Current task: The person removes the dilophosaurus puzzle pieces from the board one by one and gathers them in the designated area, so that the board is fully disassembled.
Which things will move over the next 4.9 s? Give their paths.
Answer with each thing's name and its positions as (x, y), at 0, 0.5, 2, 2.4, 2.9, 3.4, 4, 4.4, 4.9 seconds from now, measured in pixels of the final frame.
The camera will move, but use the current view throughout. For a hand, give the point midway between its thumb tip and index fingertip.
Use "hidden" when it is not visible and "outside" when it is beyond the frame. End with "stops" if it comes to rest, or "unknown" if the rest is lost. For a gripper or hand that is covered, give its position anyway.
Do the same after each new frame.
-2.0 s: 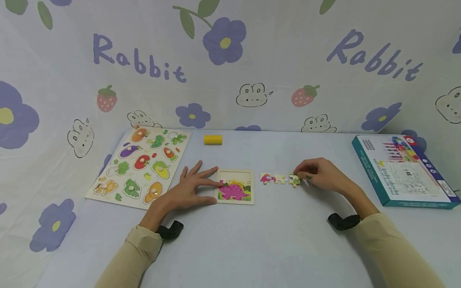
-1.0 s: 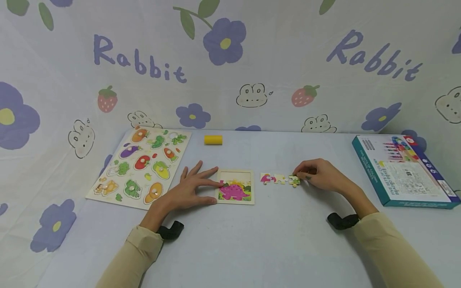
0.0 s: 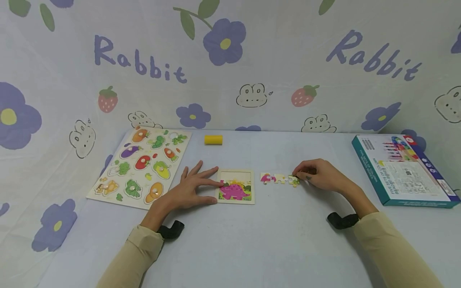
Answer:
right hand: (293, 173) (287, 170) (235, 179) stops

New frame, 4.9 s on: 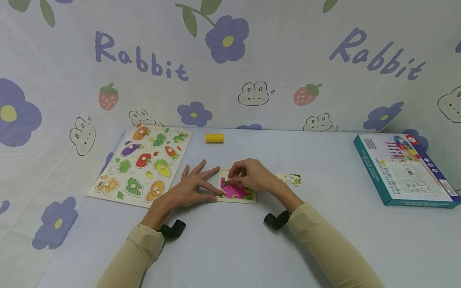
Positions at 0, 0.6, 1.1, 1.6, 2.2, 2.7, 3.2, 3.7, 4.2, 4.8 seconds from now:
pink and green puzzle piece: (226, 182) (227, 182) (229, 181) (240, 178) (261, 182) (267, 186) stops
right hand: (234, 177) (234, 176) (237, 174) (246, 172) (266, 176) (271, 180) (271, 181) (271, 182) (271, 182) (271, 186)

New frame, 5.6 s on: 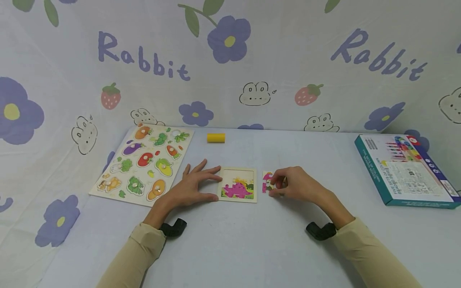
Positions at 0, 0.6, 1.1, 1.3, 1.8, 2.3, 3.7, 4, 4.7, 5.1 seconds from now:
right hand: (272, 186) (269, 184) (254, 178) (249, 178) (244, 177) (243, 177) (243, 176) stops

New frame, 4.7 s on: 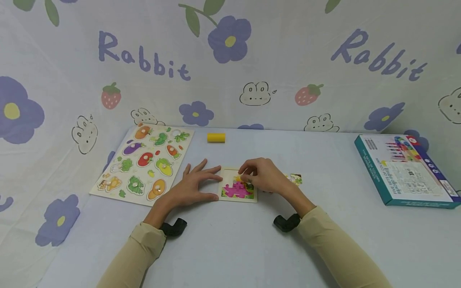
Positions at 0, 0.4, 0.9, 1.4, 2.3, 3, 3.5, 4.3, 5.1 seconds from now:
pink and yellow puzzle piece: (238, 183) (239, 183) (246, 181) (261, 184) (283, 189) stops
right hand: (243, 174) (245, 173) (252, 171) (265, 175) (284, 180) stops

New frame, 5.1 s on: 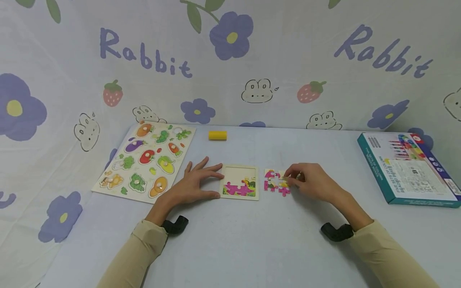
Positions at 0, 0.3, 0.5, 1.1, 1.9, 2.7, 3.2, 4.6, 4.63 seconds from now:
right hand: (284, 177) (275, 177) (266, 177) (254, 180) (255, 178) stops

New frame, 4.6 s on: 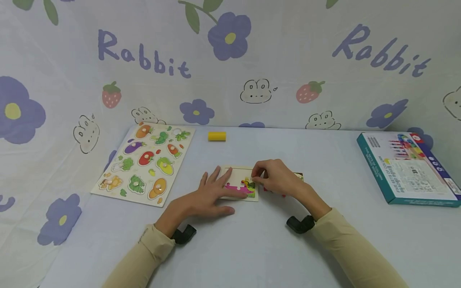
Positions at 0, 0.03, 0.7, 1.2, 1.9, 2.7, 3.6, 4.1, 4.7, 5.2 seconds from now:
yellow and green puzzle piece: (249, 182) (249, 182) (248, 182) (249, 182) (269, 182) (295, 188) (298, 190) stops
right hand: (255, 177) (255, 177) (255, 176) (256, 174) (273, 176) (296, 181) stops

